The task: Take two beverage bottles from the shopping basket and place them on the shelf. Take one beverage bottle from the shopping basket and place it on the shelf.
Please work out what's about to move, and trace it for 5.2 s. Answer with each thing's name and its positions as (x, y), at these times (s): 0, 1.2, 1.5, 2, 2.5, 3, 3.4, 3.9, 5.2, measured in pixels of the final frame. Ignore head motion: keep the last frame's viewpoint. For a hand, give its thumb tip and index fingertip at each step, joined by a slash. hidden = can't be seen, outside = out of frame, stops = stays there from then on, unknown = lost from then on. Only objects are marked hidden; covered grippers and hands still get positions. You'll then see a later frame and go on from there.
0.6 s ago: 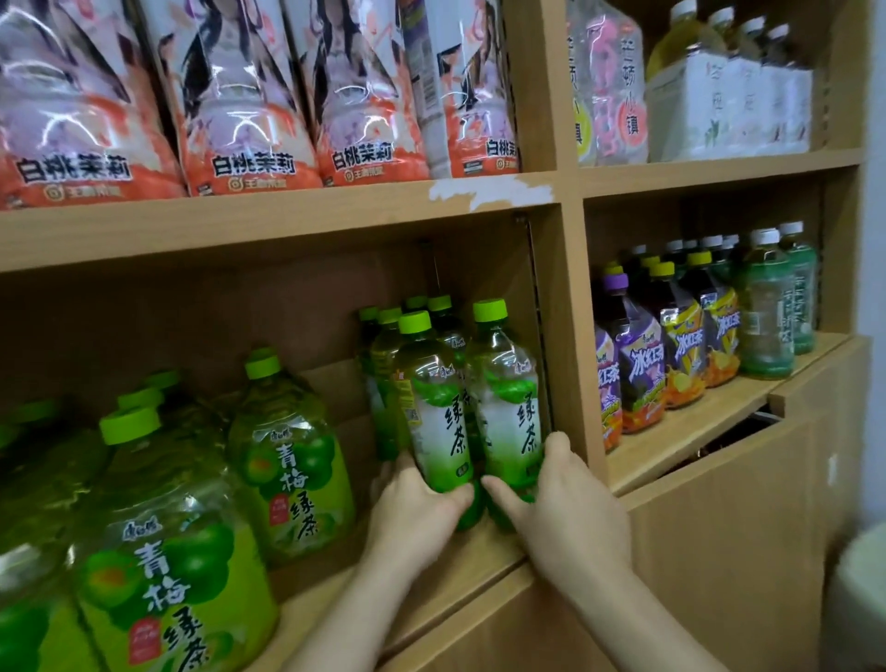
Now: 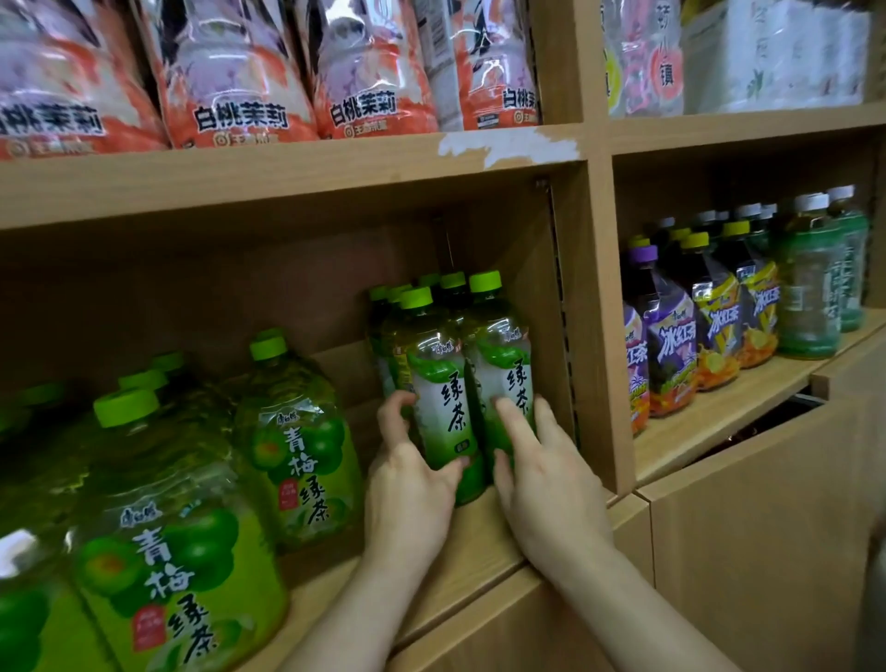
left hand: (469, 458)/(414, 395) (524, 396)/(515, 352) outside unknown
right hand: (495, 444)/(494, 389) outside/(836, 556) unknown

